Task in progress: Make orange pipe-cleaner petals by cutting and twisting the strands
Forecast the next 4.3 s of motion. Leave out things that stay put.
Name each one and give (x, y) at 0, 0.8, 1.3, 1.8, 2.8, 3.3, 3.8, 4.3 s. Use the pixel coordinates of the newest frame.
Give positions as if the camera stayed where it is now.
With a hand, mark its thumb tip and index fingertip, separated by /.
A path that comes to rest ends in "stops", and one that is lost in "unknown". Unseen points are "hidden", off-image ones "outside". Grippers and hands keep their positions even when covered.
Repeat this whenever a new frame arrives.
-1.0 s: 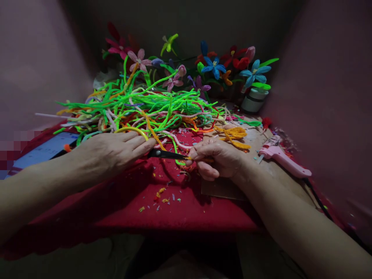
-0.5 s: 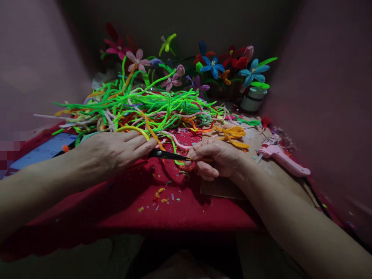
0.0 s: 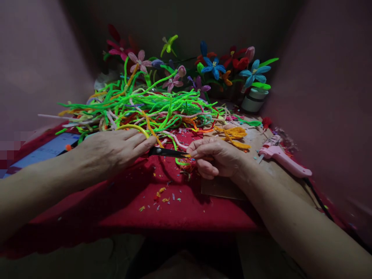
red-handled scissors with black blades: (159, 151) (161, 152) (162, 152) (162, 151) (161, 158) (167, 145) stops
long orange pipe cleaner: (151, 128) (151, 128) (151, 128) (151, 128) (158, 100) (190, 115) (191, 114) (190, 118)
left hand: (136, 146)/(154, 142) (139, 146)/(156, 141) (141, 145)/(159, 140) (137, 146)/(155, 141) (138, 170)/(157, 156) (148, 152)/(156, 142) (145, 151)/(154, 143) (143, 154)/(157, 144)
right hand: (192, 156)/(192, 156) (192, 155)/(205, 160) (194, 156)/(198, 158) (193, 154)/(198, 156) (200, 131)/(202, 132) (198, 133)/(200, 133) (196, 135)/(198, 134) (196, 136)/(198, 136)

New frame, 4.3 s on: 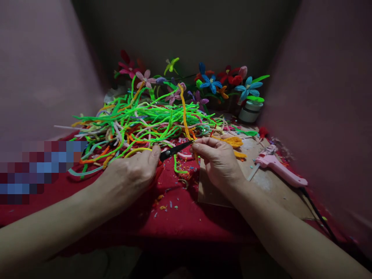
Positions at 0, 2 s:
red-handled scissors with black blades: (166, 154) (138, 161)
left hand: (145, 162)/(158, 153) (150, 152)/(150, 149)

